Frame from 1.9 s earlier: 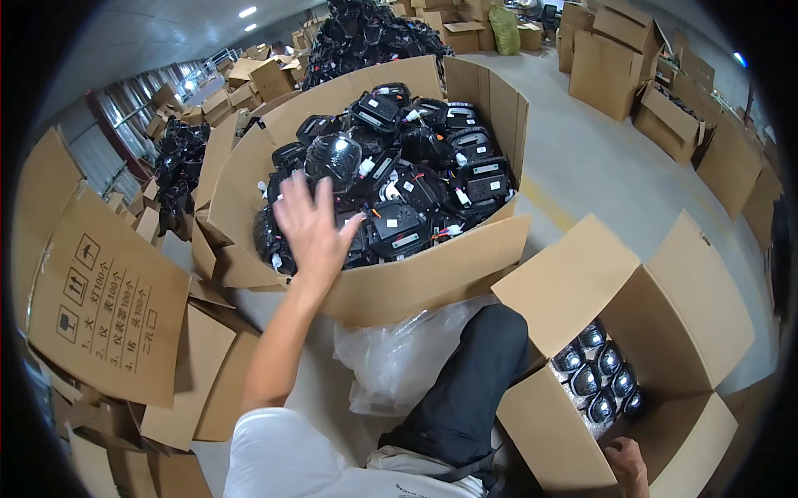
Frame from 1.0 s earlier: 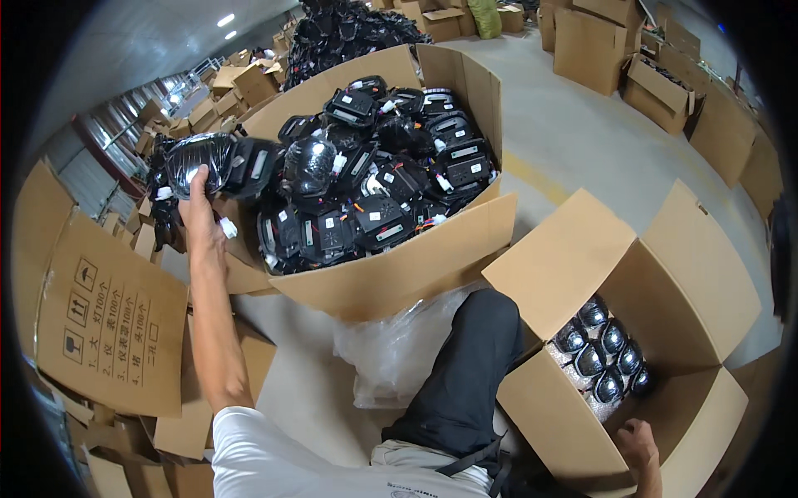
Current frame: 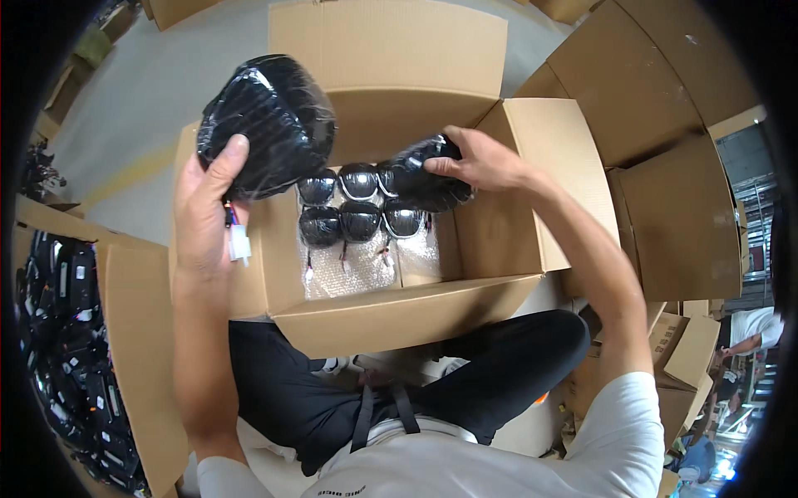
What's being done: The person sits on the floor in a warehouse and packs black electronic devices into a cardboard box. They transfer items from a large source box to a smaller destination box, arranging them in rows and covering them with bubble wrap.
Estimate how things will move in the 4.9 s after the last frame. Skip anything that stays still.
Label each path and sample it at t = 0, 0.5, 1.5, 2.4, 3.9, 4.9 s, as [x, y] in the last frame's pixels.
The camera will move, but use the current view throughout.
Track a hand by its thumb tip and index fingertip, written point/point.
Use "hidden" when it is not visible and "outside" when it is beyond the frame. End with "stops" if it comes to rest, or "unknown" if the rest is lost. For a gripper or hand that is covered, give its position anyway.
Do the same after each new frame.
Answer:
black film-wrapped device: [428, 174] [441, 223] [404, 202] stops
black film-wrapped device: [267, 127] [284, 167] [344, 270] [325, 275] stops
black film-wrapped device: hidden hidden hidden hidden [274, 125] [347, 244]
black film-wrapped device: hidden hidden hidden hidden [153, 93] [312, 182]
left hand: [233, 139]/[248, 117] [255, 171]/[257, 165] [263, 180]/[259, 172] [84, 398]/[58, 405] [126, 148]/[138, 103] [290, 162]/[296, 162]
right hand: [434, 172]/[442, 158] [438, 207]/[450, 198] [342, 260]/[346, 248] [405, 239]/[410, 230] [336, 148]/[325, 116] [374, 151]/[348, 174]

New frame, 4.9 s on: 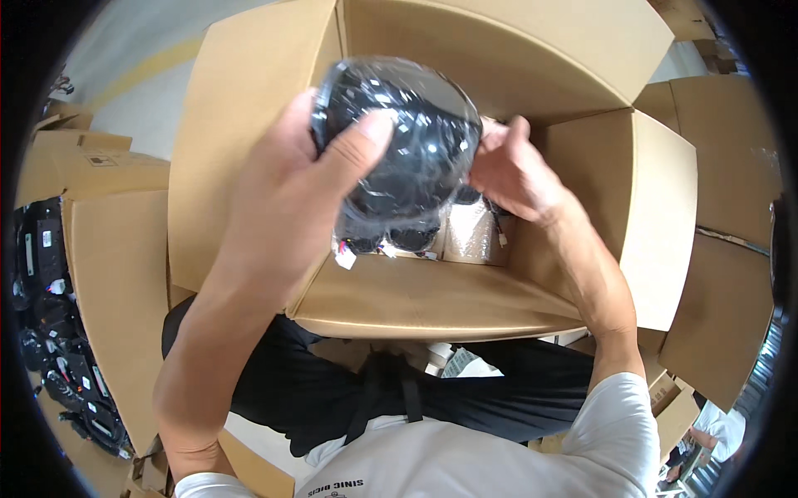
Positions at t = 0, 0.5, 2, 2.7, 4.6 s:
black film-wrapped device: [399, 143] [465, 233] hidden [458, 235] [458, 235]
black film-wrapped device: hidden hidden outside [515, 254] [499, 240]
bubble wrap sheet: [211, 449] [211, 449] [211, 449] hidden [233, 330]
left hand: [382, 113]/[383, 106] [413, 180]/[380, 111] unknown
right hand: [497, 122]/[439, 131] [473, 233]/[468, 227] [304, 488]/[192, 433] [507, 233]/[515, 228] [522, 243]/[521, 221]

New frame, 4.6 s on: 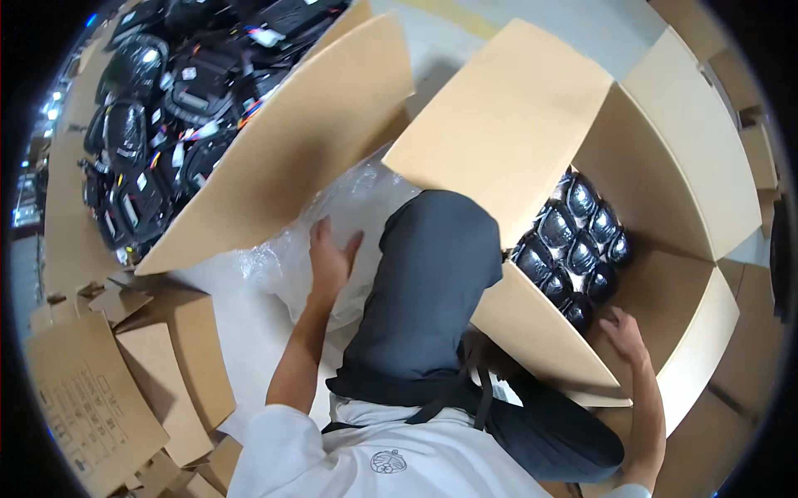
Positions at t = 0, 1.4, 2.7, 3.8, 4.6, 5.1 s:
bubble wrap sheet: [330, 243] [718, 267] [619, 203] [575, 251] stops
left hand: [343, 225]/[331, 220] [635, 40]/[670, 51] [534, 191]/[534, 181] outside outside unknown
right hand: [602, 320]/[607, 305] [754, 283]/[763, 244] [617, 300]/[616, 298] [620, 312]/[626, 297] [607, 333]/[614, 323] [609, 330]/[614, 318]

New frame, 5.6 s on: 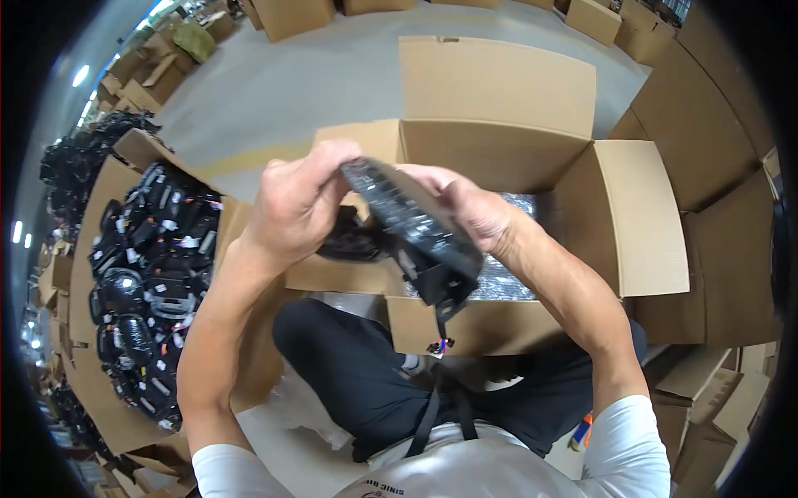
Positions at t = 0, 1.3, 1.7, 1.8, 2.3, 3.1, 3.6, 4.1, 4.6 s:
black film-wrapped device: [353, 237] [435, 204] stops
black film-wrapped device: [414, 227] [428, 215] [474, 211] [473, 210] [467, 205] stops
black film-wrapped device: hidden hidden hidden hidden hidden [223, 211] [480, 213] [503, 152] [499, 208]
black film-wrapped device: hidden hidden hidden hidden hidden [139, 171] [353, 218] [398, 159] [404, 188]
left hand: [348, 174]/[358, 156] [423, 169]/[416, 144] [425, 181]/[410, 153] [426, 178]/[408, 151] [204, 219]/[175, 196] [81, 225]/[96, 193] [293, 229]/[335, 191] [357, 158]/[386, 144] [370, 172]/[394, 168]
right hand: [462, 181]/[368, 190] [429, 228]/[420, 212] [474, 217]/[470, 211] [477, 210]/[469, 210] [531, 233]/[535, 234] [361, 254]/[331, 279] [529, 209]/[470, 161] [529, 134]/[502, 138] [502, 205]/[509, 190]

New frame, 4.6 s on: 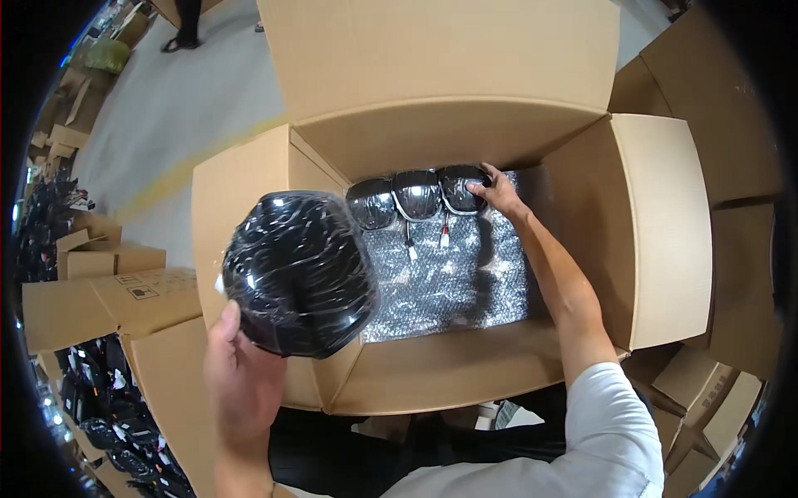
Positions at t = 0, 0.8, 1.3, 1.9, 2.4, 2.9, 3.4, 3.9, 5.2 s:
black film-wrapped device: [463, 189] [450, 205] [439, 220] stops
black film-wrapped device: [301, 274] [473, 191] [515, 190] [486, 228] stops
black film-wrapped device: [99, 442] [99, 442] [99, 442] [99, 442] [99, 442] [86, 434] [232, 442] [438, 216] hidden
black film-wrapped device: hidden hidden hidden hidden [75, 412] hidden outside [184, 308] [338, 173]
left hand: [230, 298]/[270, 261] [398, 366]/[409, 341] [431, 379]/[440, 348] [125, 423]/[107, 420] [77, 391]/[87, 398] unknown
right hand: [467, 188]/[474, 163] [489, 178]/[480, 177] [523, 202]/[527, 188] [560, 287]/[558, 269] [567, 279]/[567, 262] [545, 289]/[543, 274] unknown

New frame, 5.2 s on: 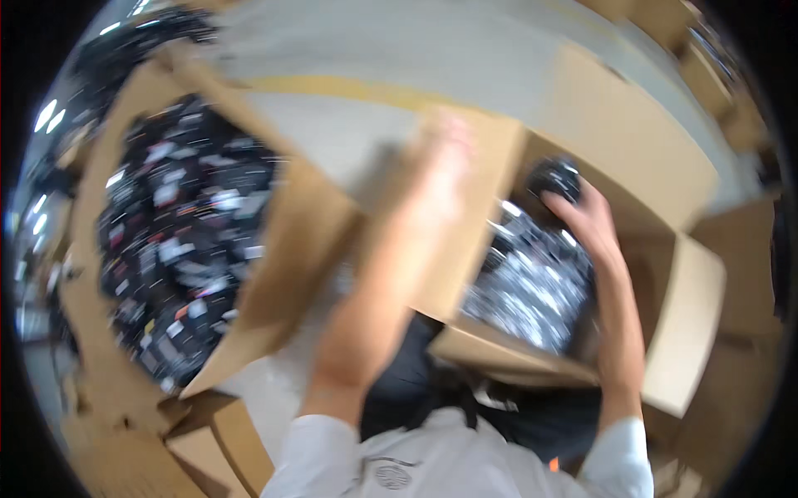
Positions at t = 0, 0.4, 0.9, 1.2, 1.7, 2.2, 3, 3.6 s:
black film-wrapped device: [555, 183] [536, 262] [527, 267] stops
black film-wrapped device: hidden hidden hidden hidden hidden hidden [112, 170] [518, 225]
black film-wrapped device: hidden hidden hidden hidden hidden hidden [70, 112] [567, 88]
black film-wrapped device: hidden hidden hidden hidden hidden hidden [113, 224] [456, 372]
left hand: [447, 120]/[463, 128] [452, 106]/[470, 125] [466, 121]/[485, 136] [482, 111]/[495, 134] [199, 245]/[162, 226] [207, 209]/[191, 199] [51, 151]/[60, 152] [309, 121]/[381, 149]
right hand: [554, 200]/[557, 189] [543, 259]/[538, 251] [538, 266]/[537, 267] [534, 264]/[538, 261] [546, 262]/[549, 263] [524, 289]/[528, 284] [514, 290]/[519, 282] [571, 296]/[505, 197]

